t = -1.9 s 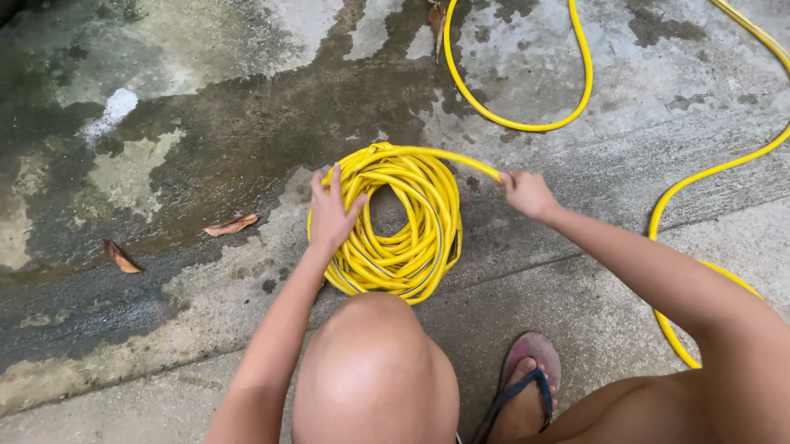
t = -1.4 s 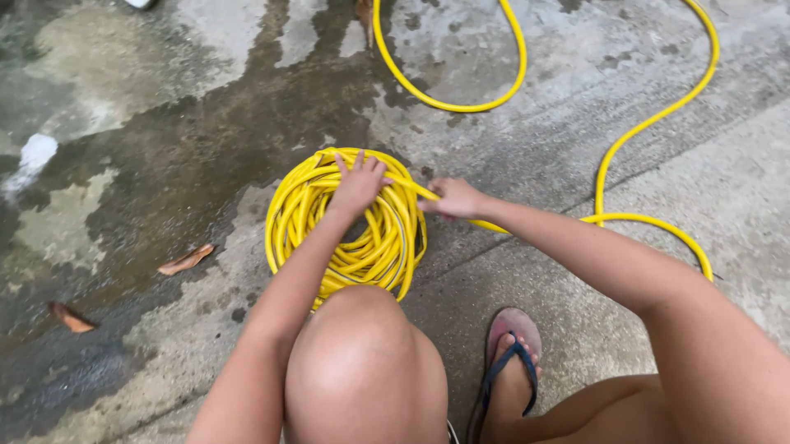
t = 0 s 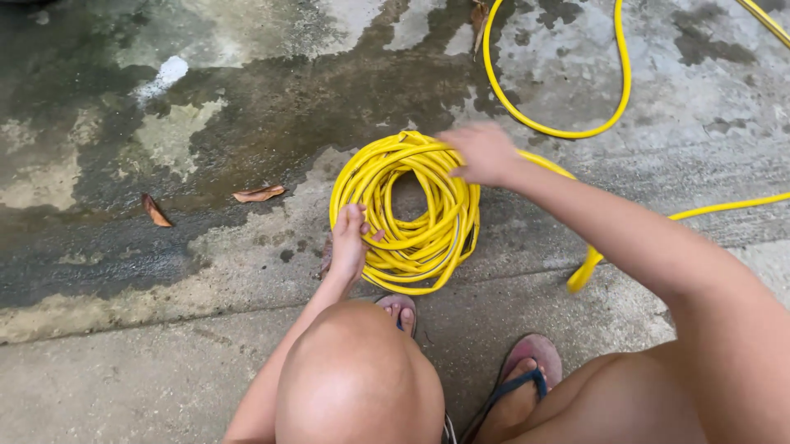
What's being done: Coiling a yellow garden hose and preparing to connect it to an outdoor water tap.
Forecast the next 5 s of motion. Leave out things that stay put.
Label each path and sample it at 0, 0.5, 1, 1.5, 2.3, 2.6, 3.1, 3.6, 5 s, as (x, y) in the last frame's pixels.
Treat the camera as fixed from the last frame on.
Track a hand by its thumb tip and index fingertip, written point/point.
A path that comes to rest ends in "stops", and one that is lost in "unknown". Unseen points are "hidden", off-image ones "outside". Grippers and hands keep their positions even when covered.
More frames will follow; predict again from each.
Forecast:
left hand: (353, 207)/(365, 208) (338, 228)/(350, 228) (358, 235)/(320, 219) (357, 163)/(360, 140) (427, 191)/(435, 183) (498, 210)/(513, 188) (515, 224)/(515, 191) (416, 241)/(405, 211) (427, 171)/(431, 139)
right hand: (450, 178)/(438, 136) (549, 80)/(543, 81) (433, 121)/(436, 126) (489, 200)/(499, 195) (507, 217)/(503, 229) (512, 213)/(502, 217) (518, 344)/(525, 344) (381, 192)/(389, 192) (451, 179)/(460, 189)

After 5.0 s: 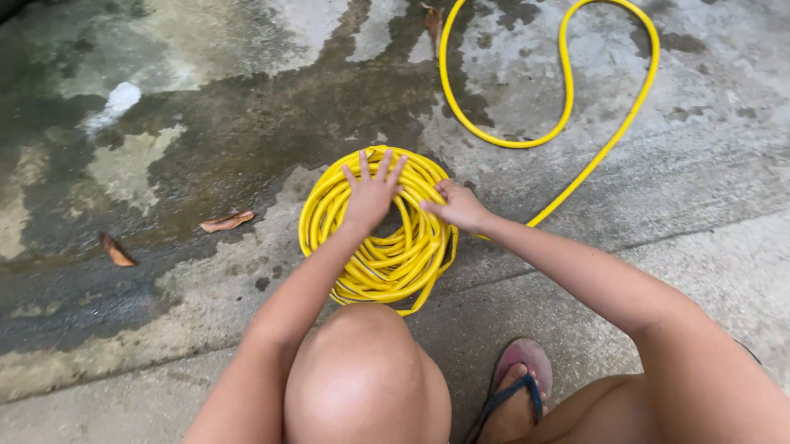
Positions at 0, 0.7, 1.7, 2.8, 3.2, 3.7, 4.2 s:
left hand: (401, 188)/(403, 156) (415, 195)/(404, 157) (400, 256)/(398, 242) (343, 174)/(337, 156) (328, 179)/(327, 165) (402, 205)/(402, 179) (455, 186)/(452, 195)
right hand: (425, 195)/(436, 203) (498, 314)/(514, 311) (674, 149)/(682, 162) (420, 122)/(430, 111) (604, 201)/(617, 195) (497, 273)/(490, 256) (502, 312)/(478, 261)

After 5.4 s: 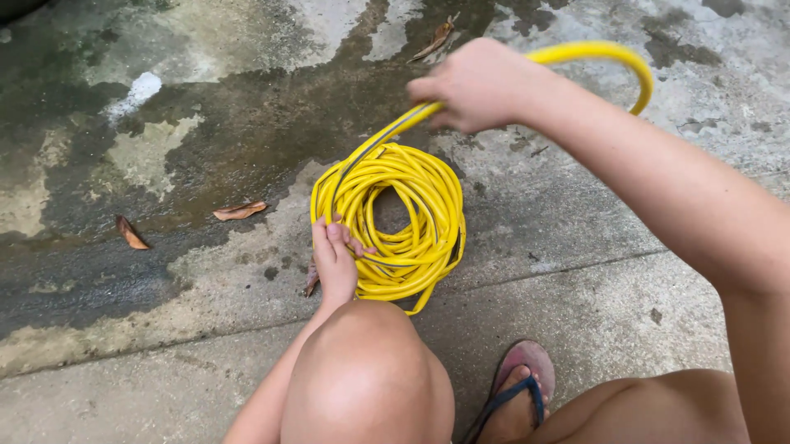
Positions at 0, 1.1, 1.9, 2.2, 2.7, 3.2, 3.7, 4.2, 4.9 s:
yellow garden hose: (389, 223) (391, 227) (391, 226) (388, 228) (389, 235) (399, 234) (397, 228) (396, 227) (408, 229)
left hand: (335, 226)/(343, 218) (360, 222)/(342, 196) (492, 276)/(502, 275) (422, 277)/(440, 286) (337, 298)/(338, 287) (309, 276)/(321, 270) (323, 179)/(304, 178) (337, 186)/(339, 178) (352, 161)/(346, 169)
right hand: (436, 128)/(437, 100) (501, 108)/(507, 130) (539, 83)/(532, 105) (520, 81)/(519, 102) (501, 217)/(501, 234) (405, 263)/(393, 235) (400, 278)/(405, 277) (394, 264)/(392, 256) (377, 184)/(402, 202)

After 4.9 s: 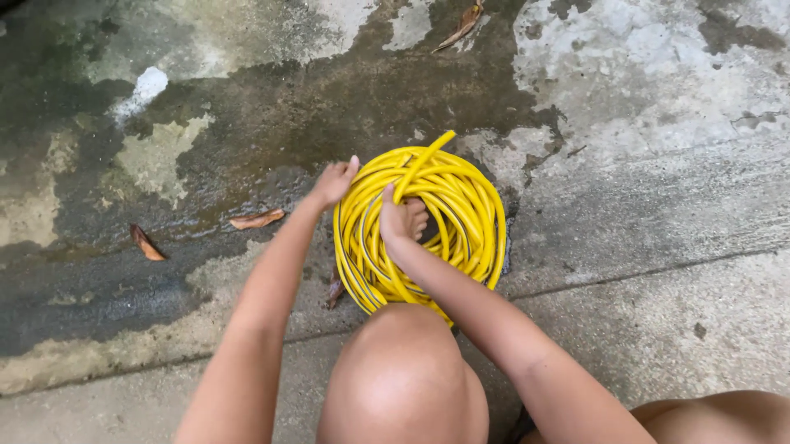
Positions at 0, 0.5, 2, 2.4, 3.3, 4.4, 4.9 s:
yellow garden hose: (420, 229) (422, 239) (526, 229) (557, 213) hidden hidden outside
left hand: (359, 161)/(352, 167) (365, 157)/(373, 188) (498, 167)/(529, 189) (510, 172)/(535, 188) unknown
right hand: (386, 186)/(413, 201) (390, 189)/(383, 189) (573, 201)/(540, 198) (630, 173)/(585, 171) unknown

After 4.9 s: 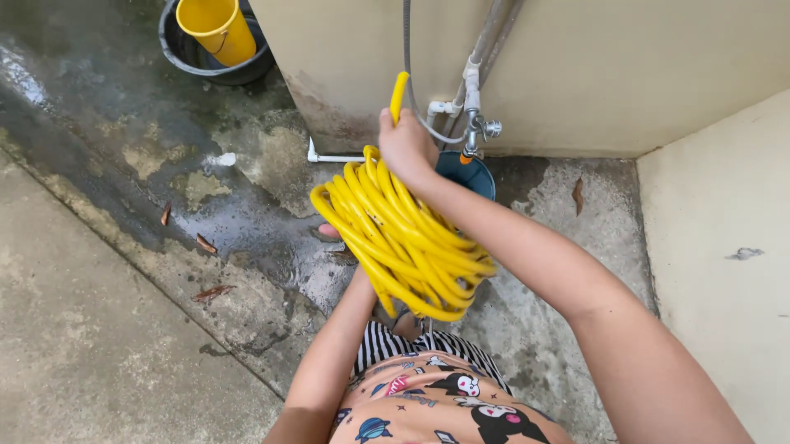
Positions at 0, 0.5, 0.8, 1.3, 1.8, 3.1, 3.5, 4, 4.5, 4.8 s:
yellow garden hose: (401, 234) (373, 237) (367, 227) (376, 215) (380, 217) hidden hidden hidden (445, 203) (451, 203)
blue plastic bucket with dipper: (467, 183) (467, 183) (467, 183) (467, 183) (467, 183) (453, 188) (451, 193) (525, 240) (555, 225) (555, 225)
metal tap lever: (480, 126) (480, 126) (480, 126) (480, 126) (480, 126) (480, 126) (480, 126) (480, 126) (480, 126) (556, 80)
right hand: (385, 111)/(395, 123) (398, 190)/(401, 185) (401, 176)/(406, 175) (383, 165)/(385, 153) (391, 167)/(425, 121) (451, 231)/(448, 233) (459, 235)/(457, 238) (508, 280)/(506, 281) (529, 150)/(538, 138) (512, 122)/(512, 110)

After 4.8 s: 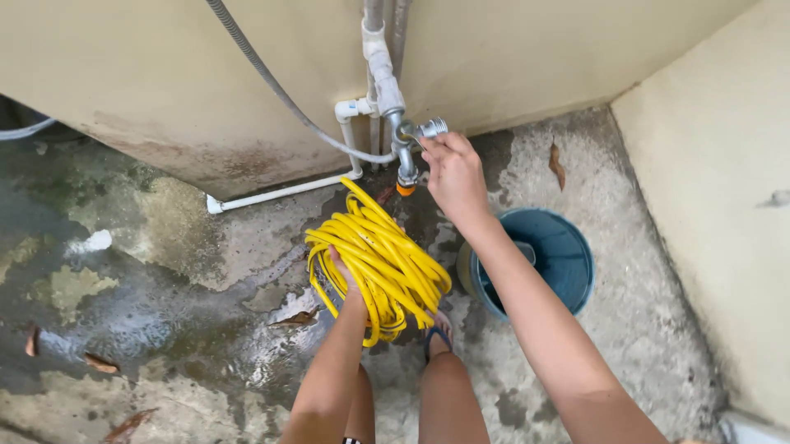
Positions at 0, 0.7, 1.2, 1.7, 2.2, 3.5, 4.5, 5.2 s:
yellow garden hose: (378, 269) (390, 239) (380, 229) (382, 234) (375, 246) (400, 251) (402, 242) (386, 230)
metal tap lever: (416, 134) (380, 123) stops
left hand: (326, 246)/(371, 210) (344, 218)/(378, 186) (344, 192)/(370, 173) (344, 205)/(375, 189) (369, 205)/(398, 210) (409, 228)/(377, 223) (415, 219)/(402, 222) (409, 213)/(380, 206)
right hand: (427, 154)/(421, 137) (438, 137)/(431, 123) (356, 159)/(361, 164) (407, 180)/(390, 198) (421, 213)/(395, 215) (444, 218)/(412, 219) (458, 218)/(426, 213) (446, 199)/(405, 201)

